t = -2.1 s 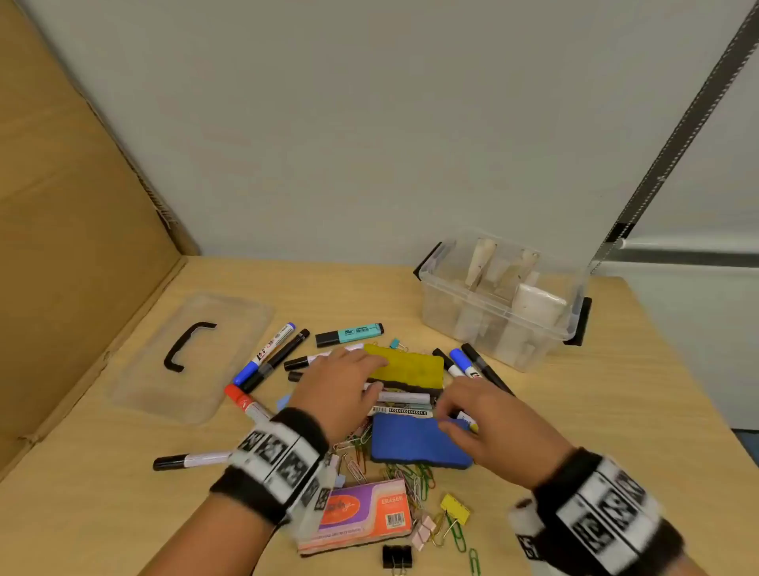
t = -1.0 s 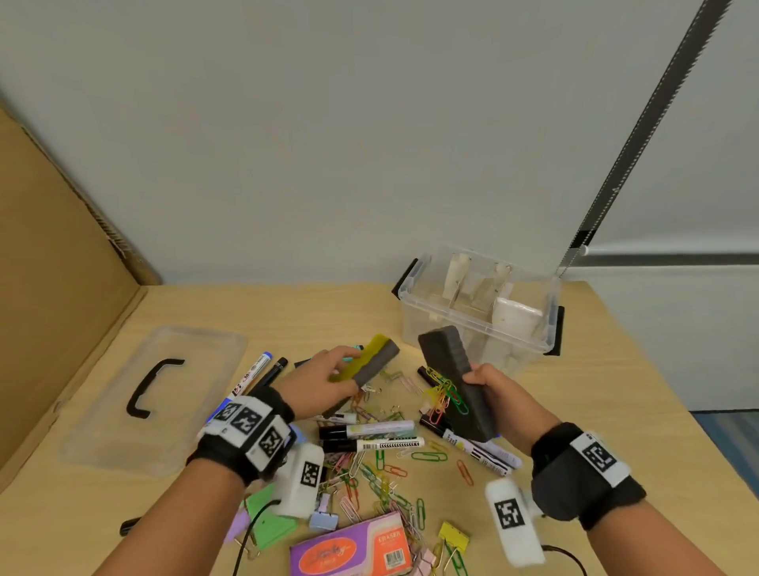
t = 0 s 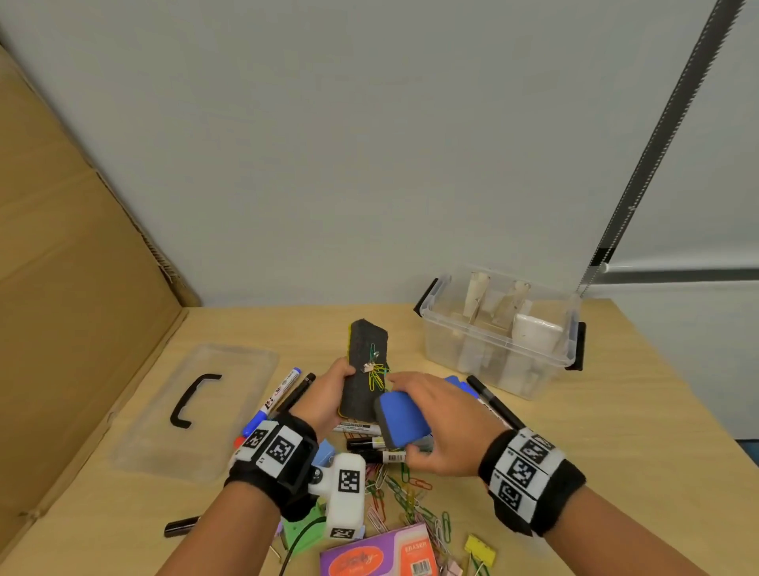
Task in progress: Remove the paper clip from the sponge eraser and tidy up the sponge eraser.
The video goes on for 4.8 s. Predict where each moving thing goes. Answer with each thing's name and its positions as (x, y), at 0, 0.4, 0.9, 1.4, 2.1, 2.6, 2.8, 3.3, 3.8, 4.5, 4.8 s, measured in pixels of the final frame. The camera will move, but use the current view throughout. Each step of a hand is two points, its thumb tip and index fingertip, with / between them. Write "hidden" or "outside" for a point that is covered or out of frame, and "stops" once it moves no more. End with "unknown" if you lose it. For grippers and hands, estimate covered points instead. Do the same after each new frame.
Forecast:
yellow sponge eraser: (364, 369) (367, 367) (367, 373) (367, 384) (366, 379) (351, 380) (344, 384) (369, 387) (362, 383) (321, 377) (331, 380)
blue sponge eraser: (402, 419) (402, 430) (387, 428) (404, 421) (391, 432) (413, 402) (433, 369) (405, 386) (388, 392) (350, 384) (361, 388)
left hand: (352, 365)/(375, 369) (355, 365)/(379, 369) (355, 372)/(377, 376) (356, 382)/(379, 379) (353, 381)/(376, 373) (340, 378)/(362, 376) (336, 383)/(357, 379) (373, 391)/(385, 378) (386, 381)/(394, 378) (344, 369)/(355, 364) (354, 370)/(373, 374)
right hand: (403, 445)/(387, 382) (406, 458)/(389, 403) (388, 456)/(376, 398) (403, 450)/(392, 396) (396, 459)/(379, 404) (403, 426)/(398, 374) (431, 368)/(416, 354) (423, 355)/(401, 348) (403, 360)/(399, 348) (427, 429)/(415, 422) (396, 397)/(394, 387)

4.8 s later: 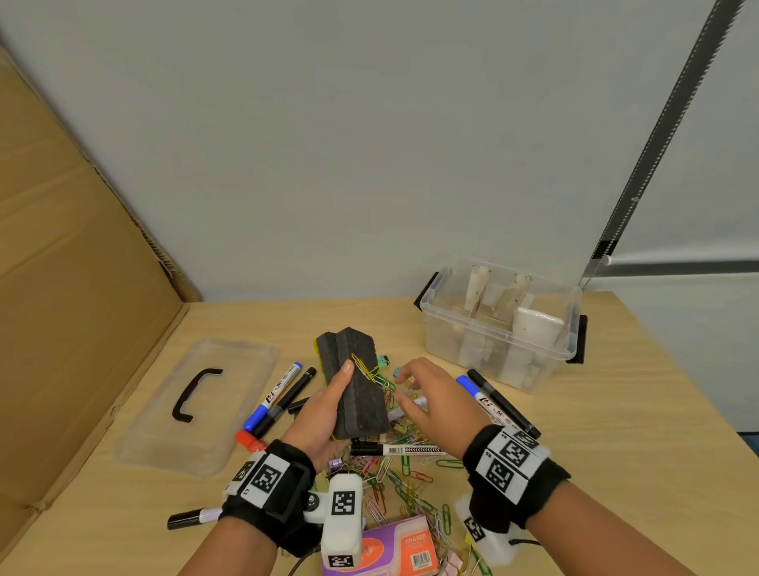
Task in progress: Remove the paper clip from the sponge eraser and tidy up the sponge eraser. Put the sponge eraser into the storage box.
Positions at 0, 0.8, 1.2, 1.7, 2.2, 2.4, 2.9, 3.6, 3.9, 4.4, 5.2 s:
yellow sponge eraser: (331, 374) (340, 372) (343, 379) (328, 382) (337, 390) (338, 397) (285, 391) (289, 396) (306, 377) (335, 348) (330, 359)
blue sponge eraser: (361, 382) (370, 386) (373, 392) (358, 393) (364, 406) (357, 412) (297, 403) (291, 411) (320, 388) (361, 345) (348, 348)
orange and purple labelled eraser: (384, 549) (384, 549) (384, 549) (384, 549) (384, 549) (384, 549) (384, 549) (369, 541) (438, 404) (478, 262) (445, 300)
left hand: (354, 364)/(373, 368) (365, 369)/(382, 373) (368, 376)/(379, 377) (353, 376)/(362, 374) (366, 399)/(375, 390) (364, 407)/(369, 391) (313, 393)/(316, 384) (313, 403)/(318, 392) (332, 383)/(334, 372) (357, 354)/(354, 338) (351, 368)/(349, 353)
right hand: (395, 391)/(394, 381) (393, 386)/(392, 378) (390, 389)/(389, 373) (415, 424)/(414, 424) (373, 392)/(371, 384) (368, 405)/(372, 397) (409, 468)/(398, 452) (397, 540)/(394, 509) (473, 423)/(454, 405) (498, 274)/(498, 247) (462, 308)/(463, 288)

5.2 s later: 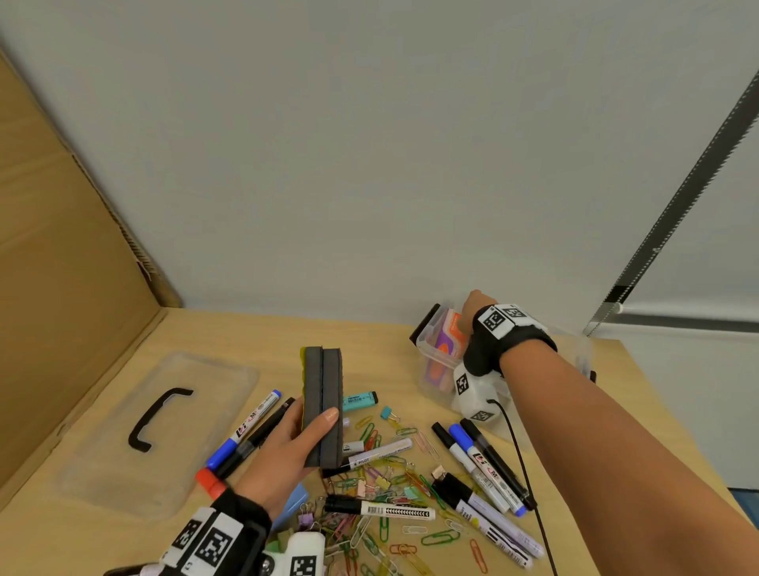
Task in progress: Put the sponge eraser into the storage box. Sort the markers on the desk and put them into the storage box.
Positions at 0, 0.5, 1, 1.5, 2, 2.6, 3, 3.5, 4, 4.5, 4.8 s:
yellow sponge eraser: (312, 401) (318, 418) (370, 423) (345, 386) (314, 397) (314, 400) (333, 397) (483, 285) (452, 327) (446, 342) (444, 348)
blue sponge eraser: (332, 406) (337, 425) (391, 436) (393, 414) (465, 306) (444, 350) (440, 387) stops
orange and purple labelled eraser: (447, 346) (455, 368) (455, 368) (455, 368) (455, 368) hidden hidden hidden hidden hidden hidden
left hand: (335, 416)/(334, 394) (345, 441)/(340, 415) (399, 455)/(381, 412) (364, 442)/(350, 389) (331, 431)/(325, 399) (329, 437)/(321, 404) (351, 439)/(341, 397) (440, 321)/(419, 296) (422, 335)/(419, 335) stops
right hand: (463, 350)/(466, 327) (456, 311)/(447, 298) (389, 373)/(385, 379) (417, 386)/(408, 359) (478, 283)/(465, 267) (469, 344)/(466, 320) (448, 308)/(451, 298) (506, 282)/(509, 265) (460, 306)/(459, 299) (470, 354)/(464, 315) (449, 341)/(444, 321)

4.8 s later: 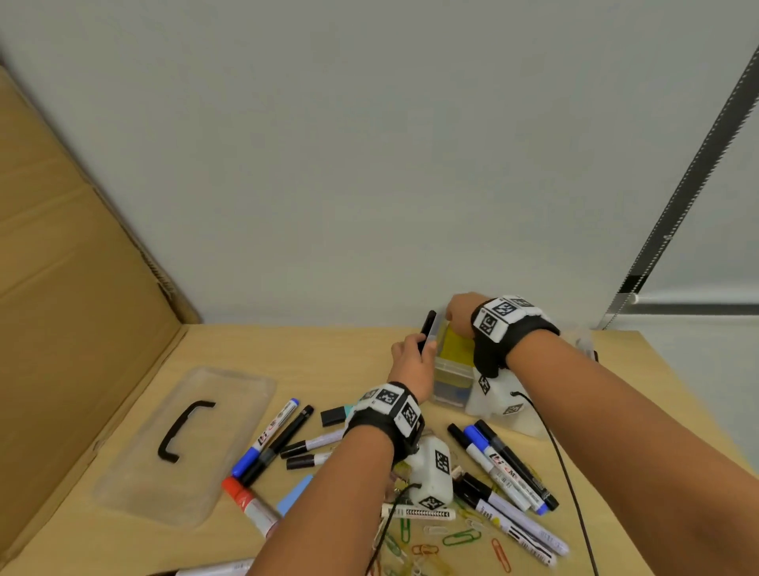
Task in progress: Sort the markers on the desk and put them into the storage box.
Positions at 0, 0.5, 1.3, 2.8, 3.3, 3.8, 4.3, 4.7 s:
black-capped white marker with barcode: (415, 513) (415, 513) (392, 460) (518, 333) hidden hidden hidden hidden
black-capped white marker: (384, 458) (384, 458) (384, 458) (504, 317) (501, 312) hidden hidden hidden
red-capped marker: (251, 506) (251, 506) (255, 525) (347, 437) (347, 437) (361, 435) (384, 421) (353, 418)
slim white marker with black cap: (308, 461) (308, 461) (308, 461) (359, 439) (364, 438) (379, 435) (424, 419) (508, 354)
left hand: (434, 341)/(426, 337) (304, 440)/(311, 413) (255, 540)/(289, 481) (333, 442)/(333, 429) (337, 441)/(343, 422) (350, 440)/(357, 420) (384, 430)/(394, 410) (362, 429)/(373, 403)
right hand: (460, 341)/(454, 322) (463, 422)/(450, 420) (407, 489)/(410, 478) (502, 352)/(505, 352) (497, 317)/(519, 328) (509, 330)/(502, 326) (427, 404)/(414, 401) (521, 344)/(510, 326)

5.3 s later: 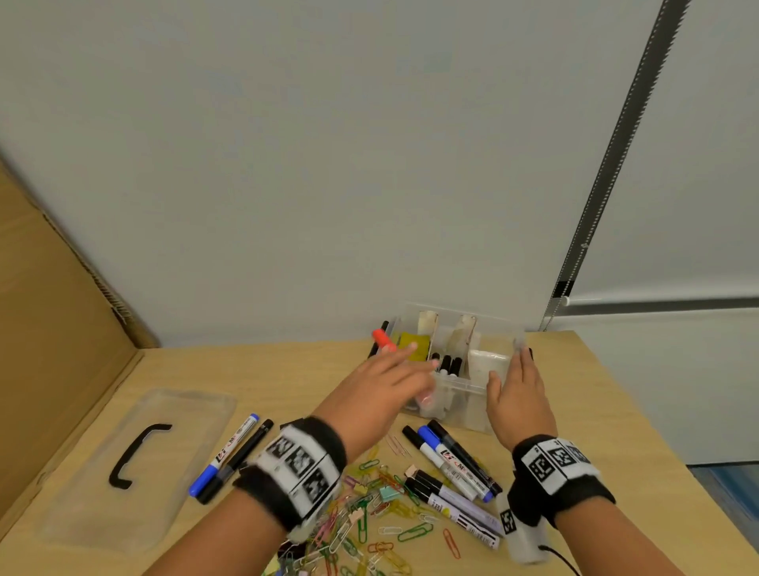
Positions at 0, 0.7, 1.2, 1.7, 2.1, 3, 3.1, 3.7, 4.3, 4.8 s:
red-capped marker: (398, 360) (454, 371) stops
all-black marker: (465, 456) (465, 456) (465, 456) (470, 453) (473, 359) hidden hidden hidden hidden hidden
white marker with black cap: (440, 463) (440, 463) (440, 463) (434, 458) (394, 448) (428, 394) (452, 372) hidden hidden hidden
blue-capped white marker: (455, 463) (455, 463) (455, 463) (455, 463) (455, 463) (455, 463) (455, 463) (448, 460) (469, 442) (476, 346)
white paint marker with black print: (453, 514) (453, 514) (453, 514) (453, 514) (453, 514) (453, 514) (453, 514) (453, 514) (466, 544) (447, 522)
pale lilac marker with black cap: (459, 501) (459, 501) (459, 501) (459, 501) (459, 501) (459, 501) (459, 501) (459, 501) (474, 534) (449, 513)
left hand: (405, 396)/(439, 381) (427, 364)/(447, 346) (442, 471)/(455, 464) (433, 466)/(452, 454) (392, 448)/(412, 432) (421, 410)/(439, 388) (437, 388)/(457, 370) (451, 407)/(454, 399) (444, 515)/(456, 499) (429, 499)/(436, 491)
right hand: (492, 373)/(516, 348) (494, 375)/(514, 353) (479, 440)/(480, 435) (480, 467)/(488, 461) (484, 355)/(486, 342) (455, 457)/(454, 447) (451, 473)/(453, 458) (462, 467)/(463, 468) (485, 455)/(480, 446) (480, 360)/(474, 340)

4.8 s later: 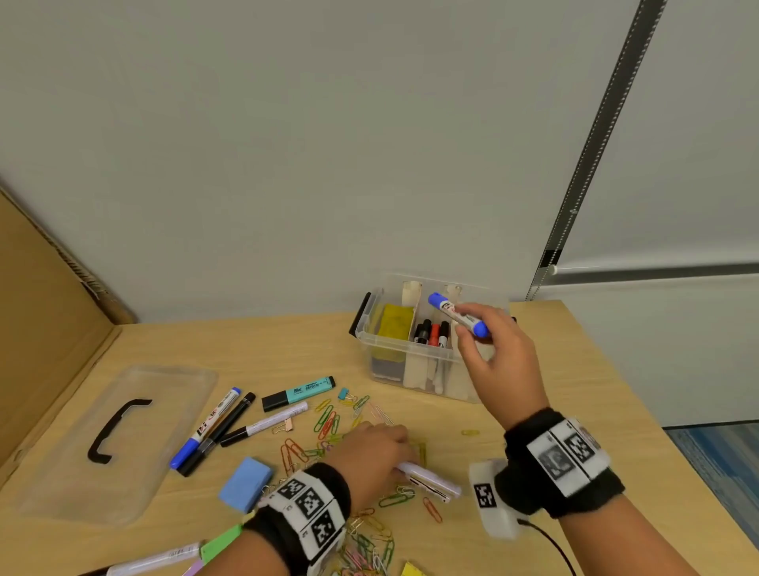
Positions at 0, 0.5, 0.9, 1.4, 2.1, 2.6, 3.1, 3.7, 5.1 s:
blue-capped white marker: (458, 315) (418, 327) (435, 332) stops
white paint marker with black print: (427, 487) (369, 446) (375, 406) (394, 380) (439, 329) hidden hidden hidden hidden
pale lilac marker with black cap: (429, 479) (368, 437) (366, 400) (365, 375) (339, 400) (427, 322) (445, 332) hidden hidden
blue-capped white marker: (205, 428) (205, 428) (205, 428) (205, 428) (205, 428) (205, 428) (205, 428) (205, 428) (164, 404)
all-black marker: (217, 433) (217, 433) (217, 433) (217, 433) (217, 433) (217, 433) (217, 433) (217, 433) (173, 398)
teal highlighter: (299, 393) (299, 393) (299, 393) (299, 393) (299, 393) (299, 393) (299, 393) (299, 393) (279, 388)
slim white marker with black cap: (264, 424) (264, 424) (264, 424) (264, 424) (264, 424) (264, 424) (264, 424) (264, 424) (283, 376)
left hand: (411, 466)/(418, 458) (356, 434)/(373, 422) (361, 411)/(371, 395) (370, 394)/(382, 372) (329, 409)/(349, 392) (410, 340)/(434, 323) (408, 338)/(440, 330) (246, 454)/(261, 434) (157, 428)/(159, 435)
right hand: (461, 329)/(456, 309) (423, 331)/(419, 322) (425, 343)/(409, 330) (414, 365)/(400, 357) (443, 319)/(438, 308) (478, 342)/(494, 322) (479, 344)/(494, 323) (439, 357)/(443, 324) (316, 391)/(319, 372)

